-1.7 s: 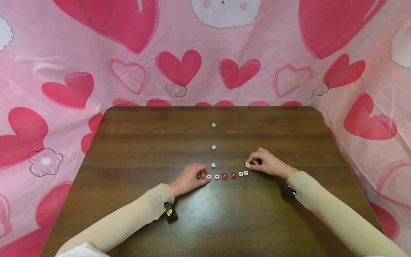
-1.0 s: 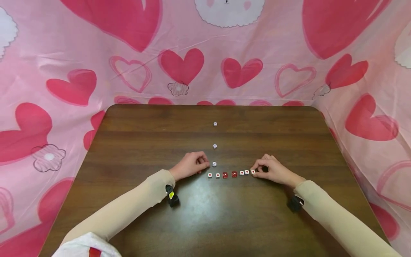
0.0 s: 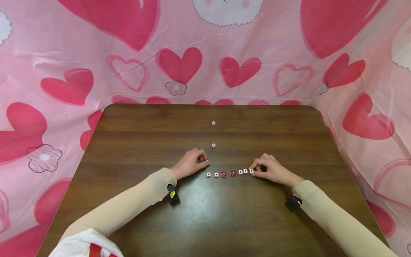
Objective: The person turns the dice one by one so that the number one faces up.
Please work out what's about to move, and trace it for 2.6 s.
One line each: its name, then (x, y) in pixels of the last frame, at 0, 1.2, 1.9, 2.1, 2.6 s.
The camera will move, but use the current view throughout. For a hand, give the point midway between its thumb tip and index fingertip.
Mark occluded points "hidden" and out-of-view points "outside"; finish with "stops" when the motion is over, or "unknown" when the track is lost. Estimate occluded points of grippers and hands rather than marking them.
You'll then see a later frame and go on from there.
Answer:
left hand: (208, 164) (200, 175) (202, 177) stops
right hand: (253, 175) (251, 173) (252, 164) (248, 155) (229, 132)

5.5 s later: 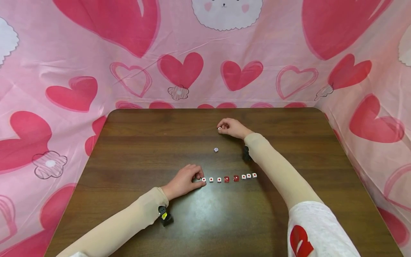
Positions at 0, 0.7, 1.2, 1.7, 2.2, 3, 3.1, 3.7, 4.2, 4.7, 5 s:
small white die: (220, 128) (226, 135) (242, 148) (254, 161) (259, 172) stops
left hand: (203, 183) (204, 184) (203, 184) (204, 183) (203, 183) (207, 158) (210, 154) (216, 152) stops
right hand: (219, 130) (225, 137) (243, 151) (255, 165) (261, 175) stops

